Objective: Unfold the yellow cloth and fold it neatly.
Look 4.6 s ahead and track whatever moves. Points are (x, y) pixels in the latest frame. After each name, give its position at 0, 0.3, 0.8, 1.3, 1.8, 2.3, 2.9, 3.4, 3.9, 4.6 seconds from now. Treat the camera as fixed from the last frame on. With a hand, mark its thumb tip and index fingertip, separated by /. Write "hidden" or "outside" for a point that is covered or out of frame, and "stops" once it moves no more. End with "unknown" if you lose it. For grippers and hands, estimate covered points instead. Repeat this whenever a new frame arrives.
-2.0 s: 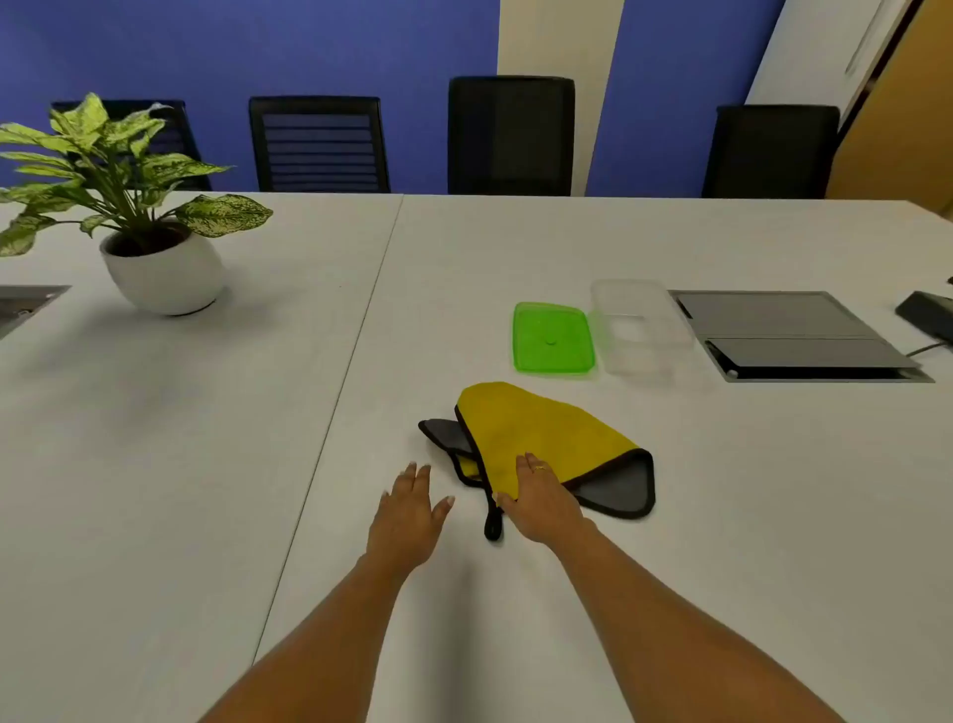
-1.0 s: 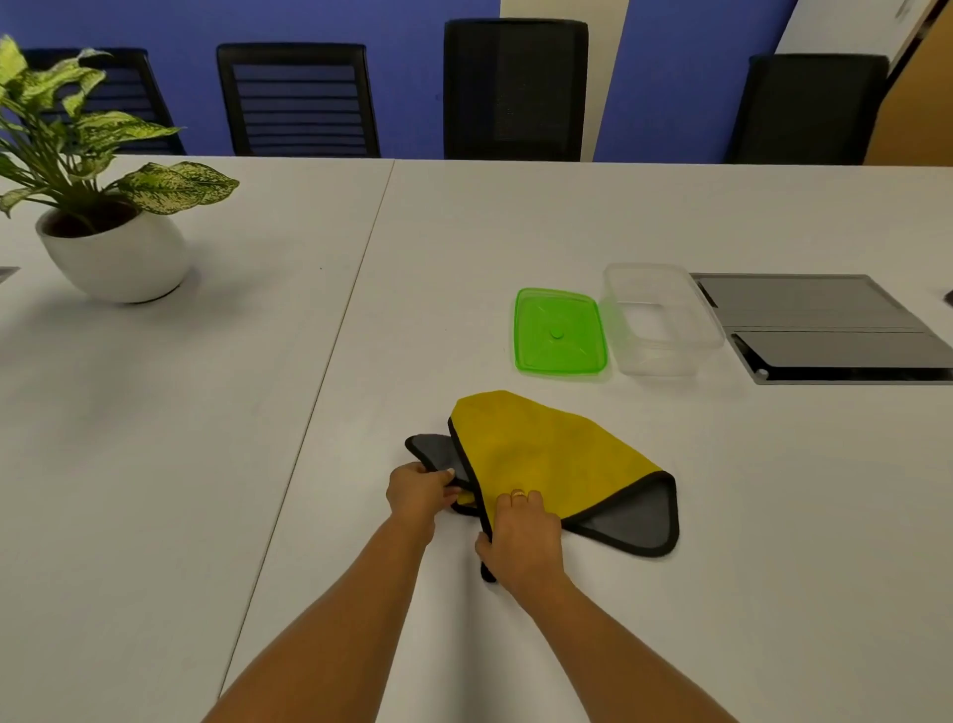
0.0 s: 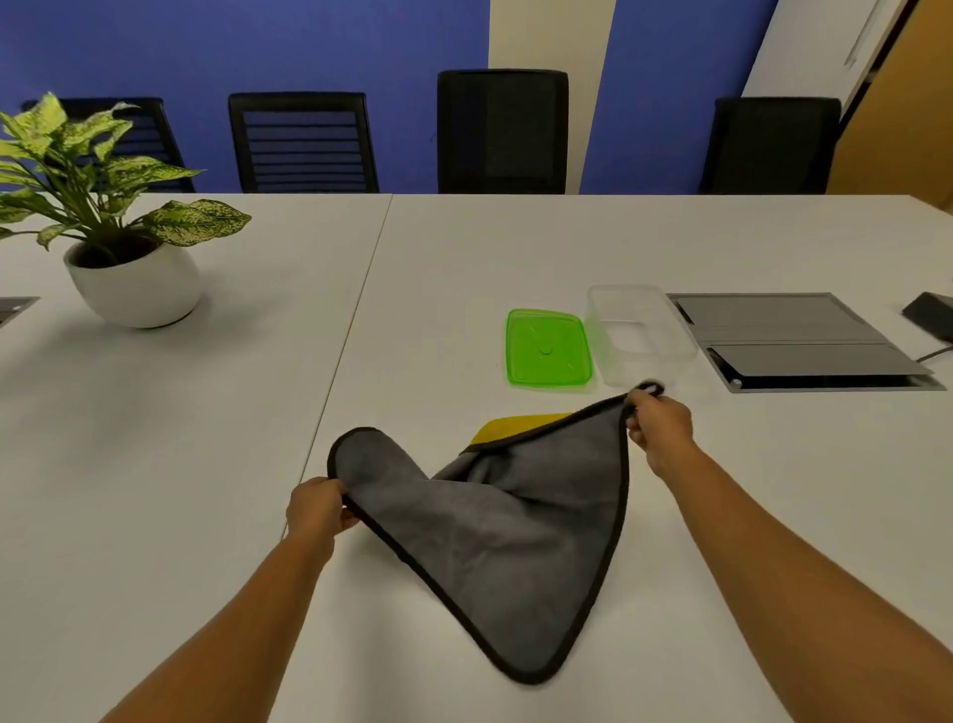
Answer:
yellow and gray cloth: (499, 522) (485, 527) (482, 496) (490, 438) (499, 331) (490, 433) (487, 559) (495, 577) (494, 526) (481, 502)
left hand: (347, 494)/(351, 483) (357, 496)/(354, 491) (358, 473)/(314, 436) (358, 388)/(348, 404) (326, 207)/(339, 206) (323, 435)/(328, 428) (325, 677)/(320, 651) (328, 643)/(332, 636) (359, 470)/(358, 472) (361, 440)/(361, 443)
right hand: (627, 400)/(630, 407) (544, 493)/(552, 490) (531, 576)/(525, 561) (646, 364)/(623, 349) (692, 215)/(668, 207) (668, 432)/(632, 420) (667, 669)/(671, 655) (668, 588)/(659, 581) (646, 474)/(637, 470) (607, 431)/(598, 432)

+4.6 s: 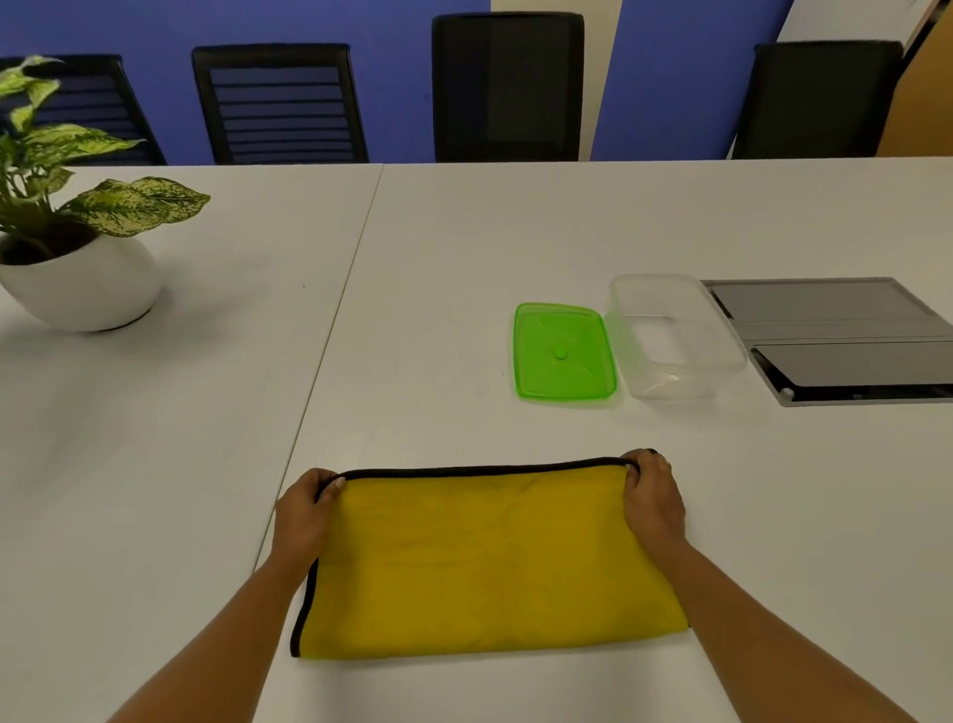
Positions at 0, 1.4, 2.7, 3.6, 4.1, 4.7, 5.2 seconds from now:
yellow and gray cloth: (485, 556) (491, 552) (491, 552) (491, 552) (491, 552) (485, 552) (517, 574)
left hand: (339, 478)/(340, 479) (429, 489)/(438, 475) (397, 532)/(367, 477) (425, 572)/(407, 531) (379, 589)/(353, 554) (505, 655)/(490, 579) (555, 598)/(566, 604)
right hand: (638, 463)/(626, 460) (604, 473)/(601, 463) (599, 493)/(616, 466) (560, 553)/(566, 523) (615, 555)/(651, 531) (630, 555)/(642, 554) (661, 509)/(661, 500)

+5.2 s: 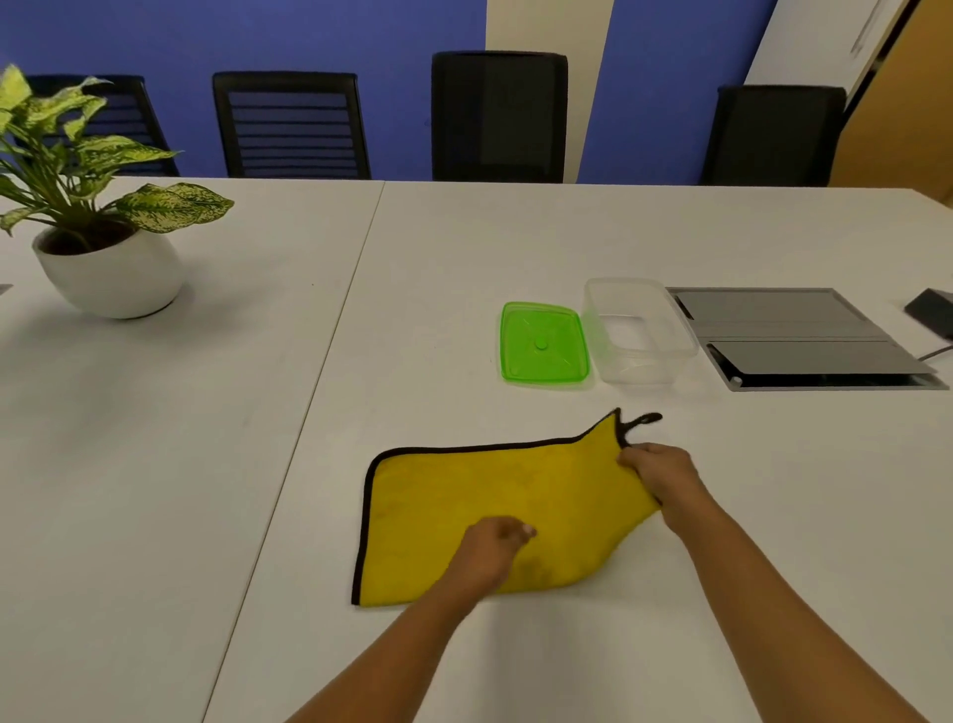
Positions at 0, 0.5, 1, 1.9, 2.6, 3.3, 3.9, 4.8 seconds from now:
yellow and gray cloth: (499, 511) (454, 501) (434, 518) (440, 518) (440, 518) (440, 518) (440, 518) (453, 515)
left hand: (529, 526)/(539, 534) (435, 455)/(422, 441) (370, 500)/(359, 487) (398, 528)/(392, 491) (402, 534)/(383, 490) (404, 533)/(383, 489) (399, 600)/(408, 532) (379, 522)/(387, 517)
right hand: (618, 456)/(619, 453) (452, 473)/(444, 466) (439, 546)/(452, 543) (416, 567)/(407, 553) (402, 515)/(394, 484) (465, 507)/(476, 467) (511, 589)/(491, 534) (532, 517)/(526, 523)

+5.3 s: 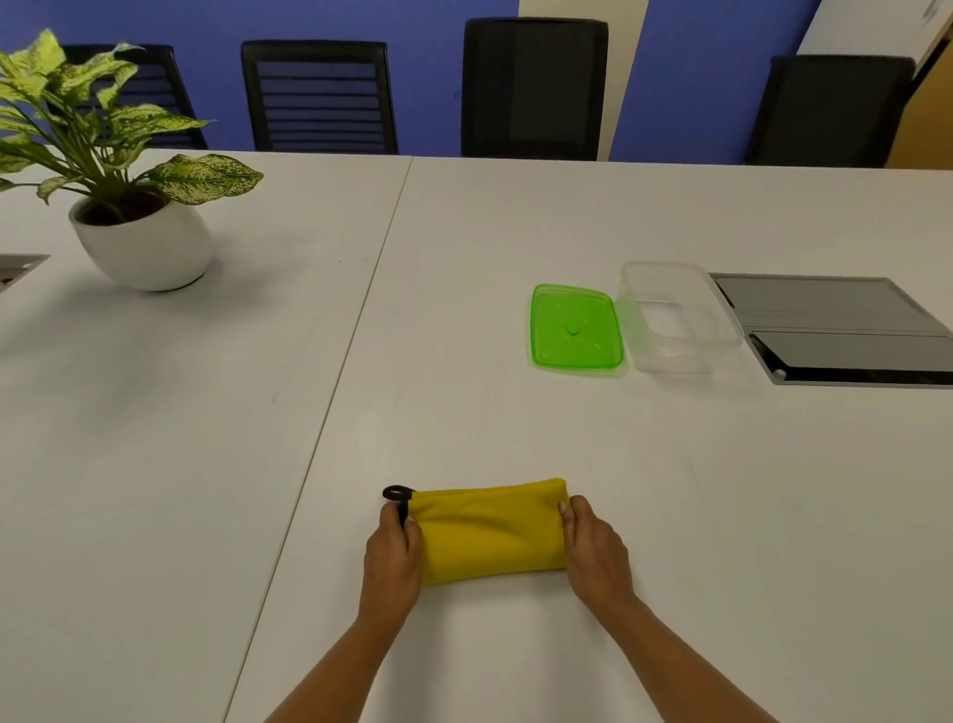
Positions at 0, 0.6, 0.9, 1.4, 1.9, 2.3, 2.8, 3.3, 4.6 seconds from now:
yellow and gray cloth: (487, 531) (484, 530) (487, 532) (488, 531) (488, 531) (488, 531) (488, 531) (488, 531) (487, 502)
left hand: (405, 511)/(413, 508) (406, 508)/(404, 497) (416, 548)/(418, 503) (491, 529)/(475, 513) (482, 523)/(471, 507) (482, 525)/(460, 508) (483, 536)/(446, 496) (488, 553)/(447, 496) (418, 531)/(425, 472)
right hand: (565, 502)/(566, 522) (550, 498)/(563, 502) (546, 507)/(557, 471) (545, 512)/(552, 499) (493, 531)/(485, 479) (499, 510)/(498, 497) (494, 521)/(525, 470) (497, 522)/(524, 473) (557, 522)/(537, 483)

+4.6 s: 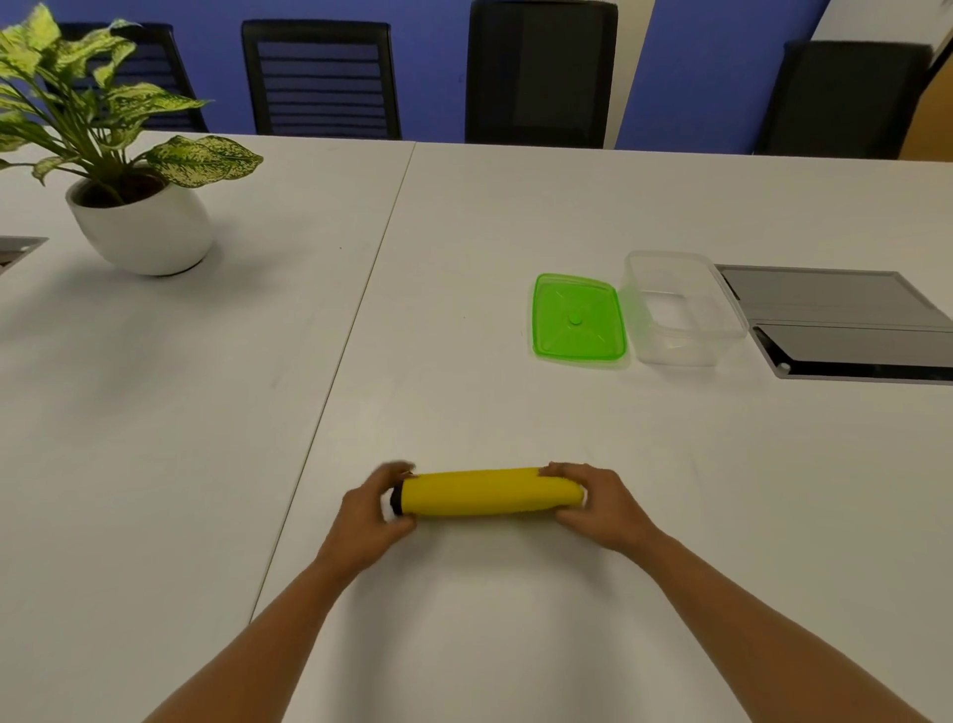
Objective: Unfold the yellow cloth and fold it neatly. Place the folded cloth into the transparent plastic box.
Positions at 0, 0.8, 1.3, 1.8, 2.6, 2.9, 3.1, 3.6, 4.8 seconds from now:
yellow and gray cloth: (485, 492) (443, 503) (421, 509) (409, 509) (399, 503) stops
green plastic lid: (578, 318) (578, 318) (578, 318) (578, 318) (578, 318) (581, 329) (579, 352) (586, 452) (598, 494)
transparent plastic box: (682, 309) (682, 309) (682, 309) (682, 309) (682, 309) (681, 310) (682, 330) (715, 427) (570, 419)
left hand: (417, 520)/(424, 461) (458, 472)/(445, 451) (452, 496)/(434, 471) (476, 477)/(470, 452) (562, 366)/(566, 342) (538, 405)/(549, 397) (543, 456)/(555, 433) (536, 599)/(559, 566) (527, 468)/(527, 440)
right hand: (556, 512)/(537, 474) (505, 494)/(517, 490) (484, 506)/(501, 481) (536, 480)/(534, 479) (645, 339)/(661, 322) (655, 337)/(662, 339) (654, 359)/(661, 361) (674, 506)/(687, 500) (595, 534)/(597, 508)

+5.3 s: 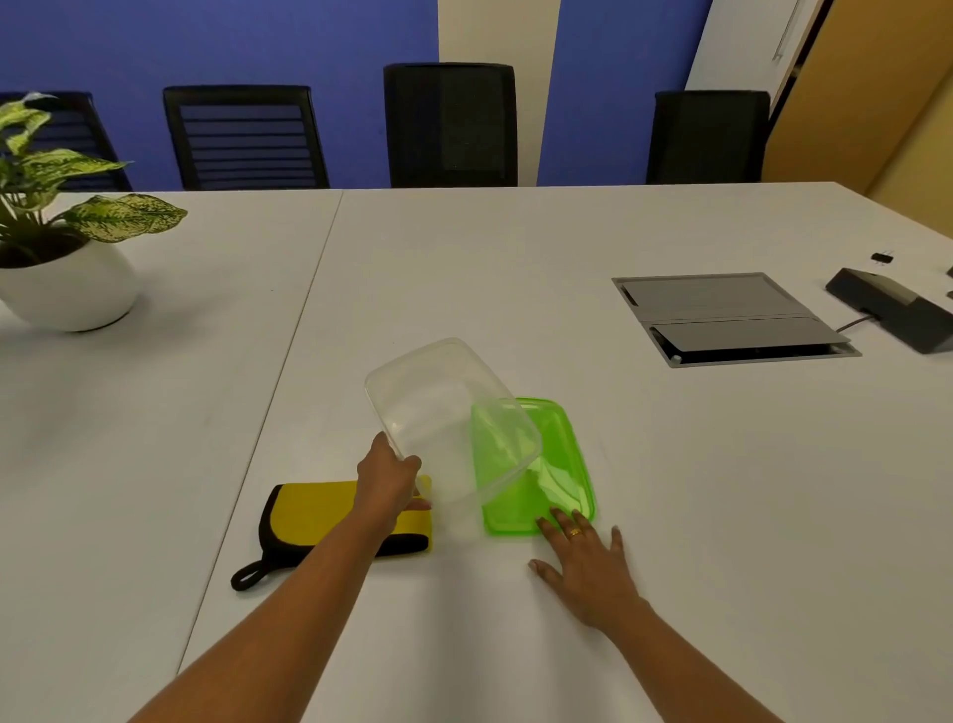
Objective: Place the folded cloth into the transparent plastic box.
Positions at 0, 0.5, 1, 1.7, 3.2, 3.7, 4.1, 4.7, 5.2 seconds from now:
yellow and gray cloth: (337, 519) (337, 519) (341, 518) (302, 517) (295, 524) (301, 528) (292, 534) (290, 471) (468, 457)
green plastic lid: (533, 465) (612, 461) stops
transparent plastic box: (453, 422) (485, 450) (514, 475) (494, 512) (481, 511) stops
left hand: (412, 466)/(402, 434) (440, 485)/(428, 453) (421, 482)/(424, 498) (311, 539)/(316, 500) (225, 556)/(176, 540) (233, 539)/(203, 561) (218, 548)/(190, 553) (176, 490)/(171, 487) (388, 476)/(364, 456)
right hand: (531, 547)/(541, 525) (603, 515)/(629, 496) (583, 500)/(597, 477) (571, 482)/(564, 454) (311, 519)/(351, 485) (332, 527)/(365, 485) (321, 537)/(360, 494) (357, 472)/(365, 440) (539, 466)/(542, 436)

